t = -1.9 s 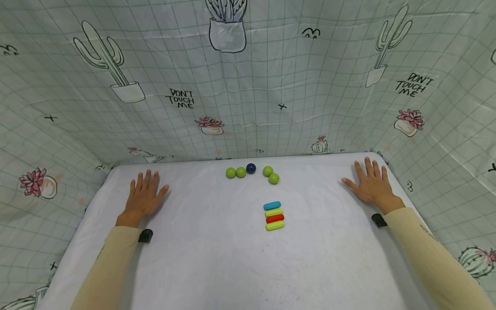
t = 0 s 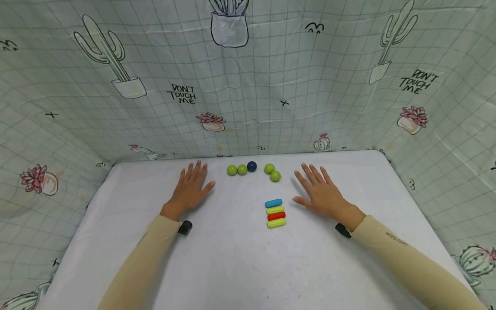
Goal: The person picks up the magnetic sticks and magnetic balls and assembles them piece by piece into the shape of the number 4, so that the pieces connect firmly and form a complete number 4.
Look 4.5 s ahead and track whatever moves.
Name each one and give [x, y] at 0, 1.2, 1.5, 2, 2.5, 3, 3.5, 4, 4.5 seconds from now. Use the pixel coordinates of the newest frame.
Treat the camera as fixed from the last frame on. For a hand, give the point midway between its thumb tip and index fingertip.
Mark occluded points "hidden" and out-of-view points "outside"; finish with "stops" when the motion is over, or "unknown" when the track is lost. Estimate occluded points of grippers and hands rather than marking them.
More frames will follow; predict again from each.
green magnetic ball: [232, 171] [232, 171] [232, 171] [233, 172] [234, 182] [238, 195] [241, 201] stops
light blue magnetic stick: [274, 203] [274, 203] [274, 203] [273, 203] [271, 201] [262, 197] [253, 200] stops
left hand: [212, 173] [235, 170] [237, 170] [237, 173] [238, 181] [242, 194] [245, 200] stops
right hand: [298, 185] [275, 197] [275, 198] [275, 201] [273, 202] [264, 198] [256, 199] [260, 190] [274, 180]

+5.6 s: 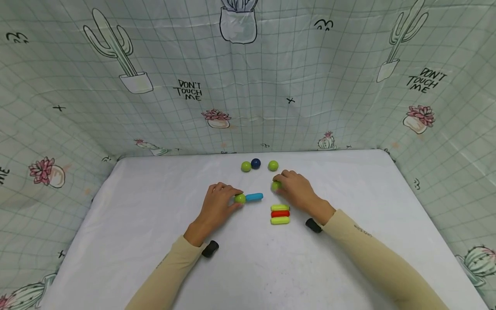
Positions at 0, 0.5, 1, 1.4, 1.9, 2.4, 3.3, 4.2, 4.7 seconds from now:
green magnetic ball: [240, 199] [240, 198] [236, 197] [231, 197] [232, 193] [234, 191] [234, 189] [237, 185] [238, 185]
green magnetic ball: [276, 185] [268, 194] [264, 196] [258, 203] [248, 213] [243, 216] [243, 213] [240, 210] [240, 210]
light blue magnetic stick: [254, 197] [254, 197] [250, 196] [245, 200] [240, 202] [238, 204] [238, 200] [238, 197] [239, 196]
yellow magnetic stick: [280, 208] [280, 208] [280, 208] [280, 208] [280, 208] [280, 208] [280, 208] [279, 208] [267, 206]
left hand: [245, 198] [245, 198] [242, 196] [237, 196] [236, 192] [242, 200] [247, 213] [244, 210] [244, 210]
right hand: [277, 186] [269, 193] [264, 196] [258, 203] [251, 211] [259, 199] [274, 181] [281, 207] [270, 205]

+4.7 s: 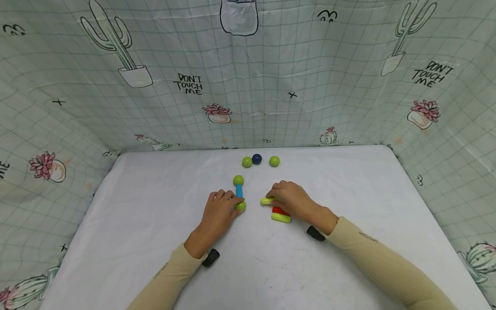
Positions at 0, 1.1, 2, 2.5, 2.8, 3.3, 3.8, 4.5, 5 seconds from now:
green magnetic ball: [241, 206] [241, 206] [235, 205] [231, 205] stops
green magnetic ball: [274, 161] [274, 161] [274, 162] [270, 173] [266, 185] [261, 201] [259, 204] stops
yellow magnetic stick: [268, 201] [254, 206] [248, 205] [244, 205] stops
left hand: [245, 205] [246, 206] [239, 205] [235, 204] stops
right hand: [271, 201] [262, 194] [274, 164] [271, 173] [267, 185] [261, 201] [259, 204] stops

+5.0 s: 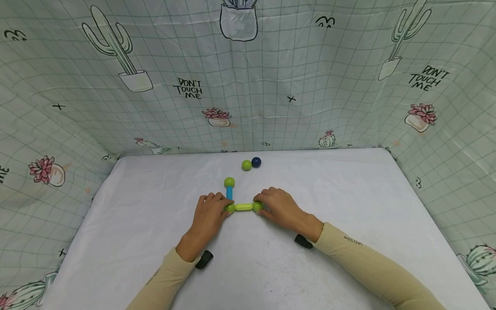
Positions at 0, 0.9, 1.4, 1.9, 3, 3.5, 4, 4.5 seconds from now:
red magnetic stick: [280, 214] [280, 214] [279, 214] [279, 211] [275, 194] [266, 190] [260, 191] [259, 192]
right hand: [257, 206] [274, 203] [281, 210] [279, 210] [275, 190] [266, 186] [261, 186] [260, 187]

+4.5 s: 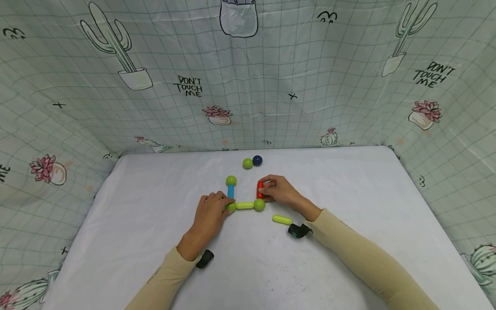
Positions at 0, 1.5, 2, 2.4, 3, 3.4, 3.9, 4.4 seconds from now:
dark blue magnetic ball: [257, 160] [257, 160] [257, 160] [257, 160] [257, 160] [257, 161] [259, 164] [262, 174]
left hand: [235, 207] [262, 206] stops
right hand: [261, 186] [266, 184] [269, 172] [268, 165] [262, 160] [259, 160] [260, 163] [263, 171]

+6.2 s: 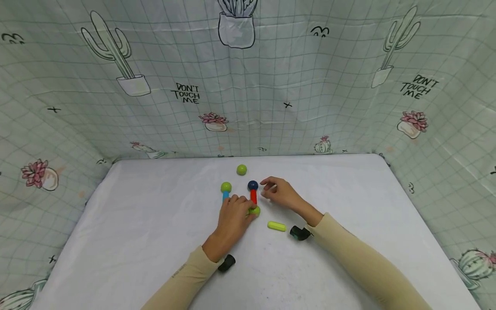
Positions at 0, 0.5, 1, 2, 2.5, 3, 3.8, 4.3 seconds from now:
yellow magnetic stick: [277, 226] [277, 226] [274, 225] [259, 228] [256, 227] stops
right hand: [263, 189] [275, 218] [273, 223] [260, 225] [259, 223] [259, 222] [263, 186] [252, 168]

